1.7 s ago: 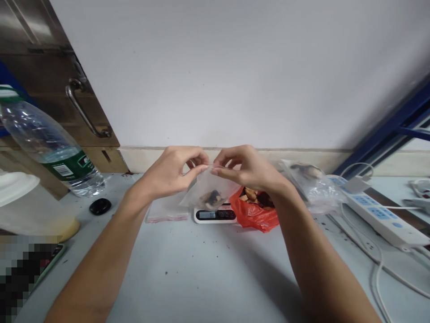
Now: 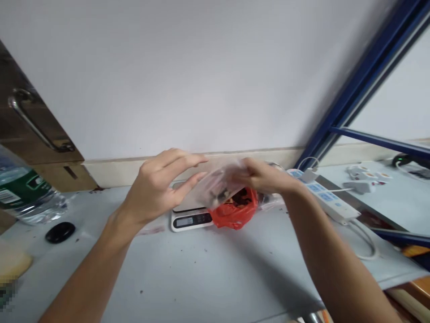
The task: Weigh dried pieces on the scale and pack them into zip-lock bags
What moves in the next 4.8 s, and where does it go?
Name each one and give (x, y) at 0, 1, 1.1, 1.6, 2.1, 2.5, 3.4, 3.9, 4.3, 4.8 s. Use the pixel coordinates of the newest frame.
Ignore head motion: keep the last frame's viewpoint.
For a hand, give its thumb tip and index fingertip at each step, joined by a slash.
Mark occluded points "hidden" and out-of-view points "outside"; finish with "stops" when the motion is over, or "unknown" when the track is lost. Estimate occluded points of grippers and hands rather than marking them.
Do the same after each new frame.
clear zip-lock bag with dried pieces: (218, 184) (273, 176) stops
handful of dried brown pieces: hidden hidden hidden hidden hidden (238, 186) (177, 197) (177, 200) (181, 199) (181, 199)
left hand: (204, 173)/(211, 168) (210, 192)/(212, 195) (208, 192)/(212, 194) (207, 191)/(209, 192) (204, 190)/(207, 191) (200, 188)/(202, 191) (161, 198)/(164, 188) (157, 198)/(162, 186) (157, 199)/(160, 188) (151, 229)/(153, 214)
right hand: (226, 178)/(223, 184) (230, 193)/(231, 194) (222, 200)/(224, 197) (221, 200)/(225, 207) (227, 199)/(232, 205) (234, 193)/(231, 192) (189, 203)/(184, 199) (191, 202)/(187, 187) (197, 188)/(200, 189) (220, 195)/(216, 194)

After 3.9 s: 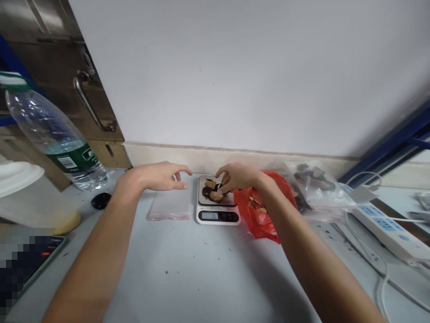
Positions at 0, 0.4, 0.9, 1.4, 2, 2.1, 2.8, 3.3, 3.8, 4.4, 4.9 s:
clear zip-lock bag: (171, 203) (171, 203) (171, 203) (172, 209) (173, 210) (173, 210) (190, 186) (195, 184) (208, 181) (188, 178) (192, 186)
handful of dried brown pieces: (212, 191) (222, 191) (222, 191) (222, 191) (222, 191) (222, 191) (222, 191) (222, 191) (222, 191) (222, 191) (218, 189)
left hand: (187, 185)/(190, 174) (187, 186)/(189, 176) (178, 214)/(179, 200) (173, 217)/(176, 208) (173, 219)/(176, 215) (174, 218)/(177, 215) (194, 187)/(185, 174) (202, 170)/(193, 165) (213, 195)/(212, 149) (195, 187)/(198, 161) (191, 197)/(203, 182)
right hand: (218, 195)/(214, 180) (226, 183)/(229, 184) (252, 194)/(247, 193) (260, 183)/(252, 175) (247, 181)/(237, 171) (246, 180)/(236, 171) (207, 178)/(217, 177) (211, 173)/(205, 181) (201, 177)/(199, 178) (216, 175)/(216, 173) (218, 197)/(214, 191)

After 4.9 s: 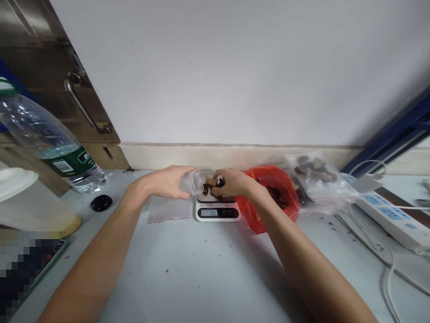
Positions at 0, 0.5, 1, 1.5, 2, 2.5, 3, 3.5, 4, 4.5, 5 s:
clear zip-lock bag: (188, 184) (193, 186) (193, 187) (181, 182) (184, 188) (180, 189) (189, 180) (221, 178) (220, 177) (217, 188) (213, 175)
handful of dried brown pieces: (214, 186) (218, 187) (213, 183) (211, 186) (202, 178) (198, 183) (184, 193) (228, 193) (222, 193) (217, 202) (209, 184)
left hand: (188, 195)/(200, 179) (195, 199)/(204, 182) (199, 199)/(204, 186) (193, 185)/(197, 163) (190, 193)/(198, 180) (183, 195)/(193, 183) (195, 176)/(203, 151) (200, 163)/(201, 157) (202, 159)/(201, 163) (205, 162)/(203, 169) (190, 152)/(187, 158)
right hand: (216, 194)/(213, 188) (221, 193)/(220, 184) (218, 184)/(220, 182) (212, 167)/(209, 167) (205, 176)/(203, 167) (207, 185)/(201, 188) (210, 176)/(215, 176) (218, 155)/(239, 156) (220, 155)/(237, 152) (212, 162)/(216, 170) (234, 157)/(248, 166)

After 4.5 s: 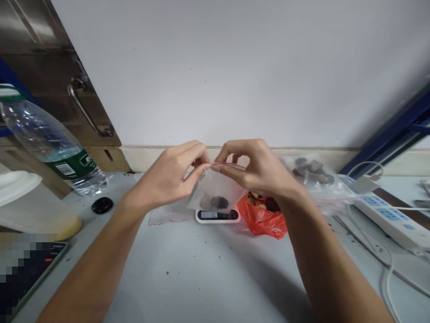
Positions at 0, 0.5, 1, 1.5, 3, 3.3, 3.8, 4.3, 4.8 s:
clear zip-lock bag: (216, 189) (213, 176) (324, 153) (341, 177) (328, 176) stops
handful of dried brown pieces: (216, 203) (209, 186) (280, 157) hidden hidden hidden hidden hidden hidden
handful of dried brown pieces: hidden hidden hidden hidden hidden (266, 179) (218, 185) (217, 187) (223, 187)
left hand: (205, 164)/(202, 171) (190, 155)/(187, 161) (282, 148)/(285, 152) (275, 174)/(273, 179) (207, 182)/(209, 177) (203, 182)/(205, 175) (191, 187)/(192, 177) (185, 189)/(186, 183) (181, 223)/(184, 208)
right hand: (212, 164)/(216, 172) (233, 159)/(247, 168) (293, 155)/(280, 161) (303, 184)/(296, 162) (248, 188)/(251, 192) (266, 188)/(262, 188) (218, 192)/(211, 192) (216, 187)/(206, 179) (257, 195)/(252, 193)

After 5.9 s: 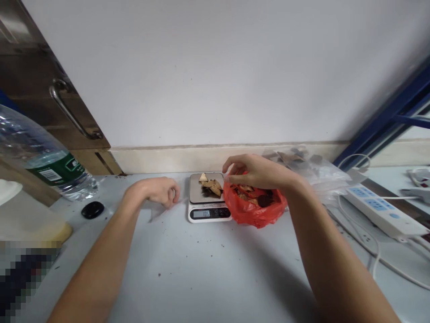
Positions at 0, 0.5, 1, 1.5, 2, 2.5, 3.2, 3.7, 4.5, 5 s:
clear zip-lock bag: (163, 206) (169, 208) (181, 189) (193, 181) (194, 182) (175, 182) (179, 187) (176, 191) (181, 192) (167, 193)
handful of dried brown pieces: (211, 187) (211, 187) (211, 187) (211, 187) (211, 187) (210, 184) (206, 186) (208, 188) (201, 183) (155, 201)
left hand: (169, 210)/(173, 205) (175, 210)/(178, 199) (184, 186)/(176, 171) (185, 176)/(176, 163) (203, 201)/(206, 153) (190, 195)/(189, 167) (199, 199)/(195, 175) (195, 197)/(191, 175) (204, 201)/(197, 184) (183, 197)/(183, 180)
right hand: (226, 179)/(223, 178) (206, 188)/(204, 187) (195, 189)/(189, 194) (207, 177)/(203, 182) (200, 181)/(205, 183) (210, 186)/(207, 180) (202, 179)/(199, 171) (215, 192)/(204, 196) (203, 187)/(204, 183) (221, 189)/(214, 187)

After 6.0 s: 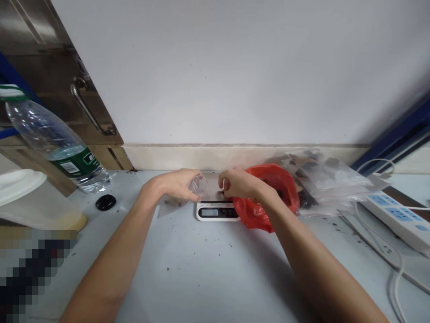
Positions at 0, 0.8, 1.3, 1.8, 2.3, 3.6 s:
clear zip-lock bag: (187, 192) (192, 191) (196, 188) (210, 177) (216, 173) (226, 164)
handful of dried brown pieces: (172, 203) (182, 204) (191, 198) (213, 186) (216, 186) (227, 176)
left hand: (200, 200)/(203, 184) (206, 197)/(207, 179) (207, 189)/(210, 173) (211, 159)/(204, 147) (208, 147)/(201, 146) (205, 137)/(200, 141)
right hand: (229, 196)/(220, 193) (217, 171)/(213, 168) (253, 182)/(243, 180) (217, 167)/(231, 167) (227, 157)/(239, 153) (245, 143)/(262, 158)

